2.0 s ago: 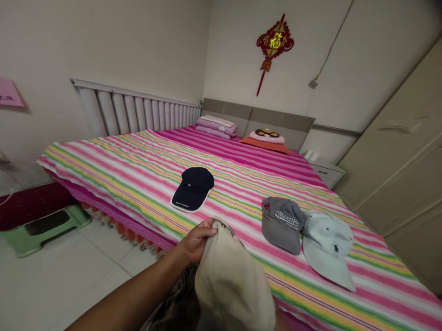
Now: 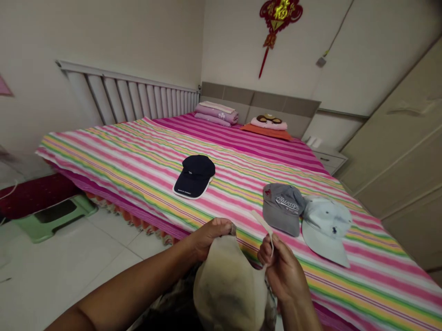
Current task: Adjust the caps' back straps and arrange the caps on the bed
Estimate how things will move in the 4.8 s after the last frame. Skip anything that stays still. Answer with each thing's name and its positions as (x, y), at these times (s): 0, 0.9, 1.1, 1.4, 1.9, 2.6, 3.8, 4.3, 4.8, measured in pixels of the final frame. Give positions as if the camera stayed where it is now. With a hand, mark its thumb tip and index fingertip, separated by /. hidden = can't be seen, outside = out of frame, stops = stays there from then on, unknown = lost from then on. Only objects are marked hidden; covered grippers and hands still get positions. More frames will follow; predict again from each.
beige baseball cap: (229, 286) (219, 261) (219, 263) (220, 248) (215, 240) (209, 249) (201, 139) (196, 168) (194, 172)
left hand: (233, 228)/(230, 236) (198, 217)/(206, 218) (192, 228)/(199, 227) (199, 219)/(205, 214) (195, 237)/(201, 235) (180, 264)/(190, 259) (181, 160)/(184, 153) (181, 183)/(184, 177) (180, 199)/(181, 204)
right hand: (272, 235)/(269, 244) (252, 242)/(252, 229) (251, 236)/(251, 224) (253, 219)/(251, 211) (244, 220)/(243, 221) (235, 257)/(234, 255) unknown

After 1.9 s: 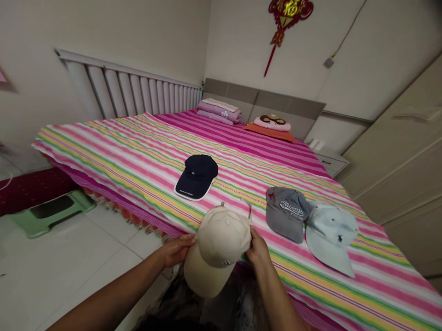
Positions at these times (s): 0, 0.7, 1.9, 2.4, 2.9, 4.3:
beige baseball cap: (219, 246) (213, 257) (208, 139) (200, 170) (199, 175) (199, 175)
gray cap with white lettering: (287, 211) (287, 211) (287, 211) (287, 211) (287, 211) (243, 260)
left hand: (196, 242)/(203, 239) (181, 269)/(191, 265) (185, 161)/(188, 153) (183, 183)/(186, 178) (181, 200)/(182, 205) (231, 227)/(243, 219)
right hand: (247, 225)/(246, 225) (238, 264)/(236, 261) unknown

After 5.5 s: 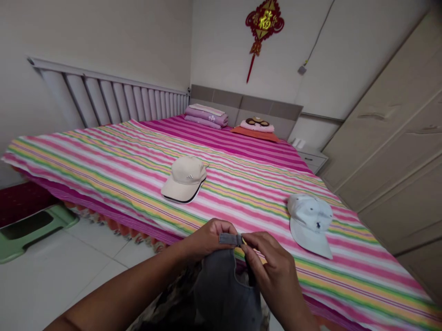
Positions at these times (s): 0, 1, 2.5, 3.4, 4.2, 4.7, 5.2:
gray cap with white lettering: (227, 288) (218, 287) (218, 289) (223, 284) (221, 281) (230, 228) (226, 231)
left hand: (240, 245)/(235, 244) (230, 242)/(232, 248) (234, 249)/(232, 252) (229, 243)/(228, 245) (215, 219)/(213, 223) (225, 188)/(224, 186) (203, 222)/(202, 227)
right hand: (247, 247)/(240, 240) (242, 252)/(232, 234) (241, 245)/(241, 250) (248, 234)/(243, 235) (265, 229)/(268, 244) (270, 197)/(269, 200) (250, 247)/(249, 249)

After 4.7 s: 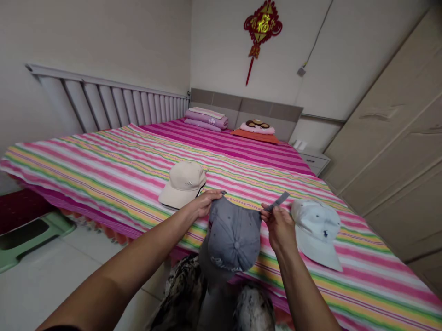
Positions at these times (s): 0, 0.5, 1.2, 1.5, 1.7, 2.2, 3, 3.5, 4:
gray cap with white lettering: (231, 239) (227, 242) (230, 243) (230, 246) (233, 242) (229, 241) (188, 166) (180, 180) (180, 182)
left hand: (225, 195)/(224, 193) (202, 232)/(202, 237) (197, 234)/(214, 233) (202, 255)/(220, 228) (201, 241)/(216, 228) (201, 235)/(218, 226) (171, 168)/(174, 163) (162, 192)/(166, 186) unknown
right hand: (273, 205)/(272, 208) (253, 259)/(251, 260) (258, 247)/(253, 245) (252, 241)/(243, 236) (258, 240)/(244, 234) (259, 233)/(243, 231) unknown

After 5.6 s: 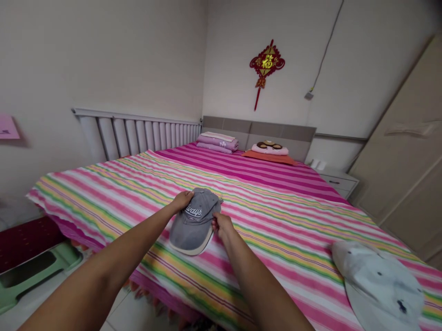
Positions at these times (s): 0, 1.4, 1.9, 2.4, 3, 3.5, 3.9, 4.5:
pale blue baseball cap: hidden (390, 297) (339, 310) outside hidden hidden hidden hidden
right hand: (214, 210)/(212, 213) outside outside outside outside outside outside outside

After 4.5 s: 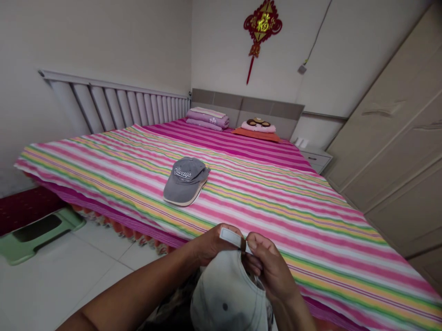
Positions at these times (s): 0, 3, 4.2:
pale blue baseball cap: (229, 291) (221, 234) (181, 168)
left hand: (243, 249)/(239, 247) (195, 253)/(205, 247) (165, 180)/(170, 174)
right hand: (248, 239)/(253, 254) (246, 200)/(241, 197) (255, 228)/(244, 224)

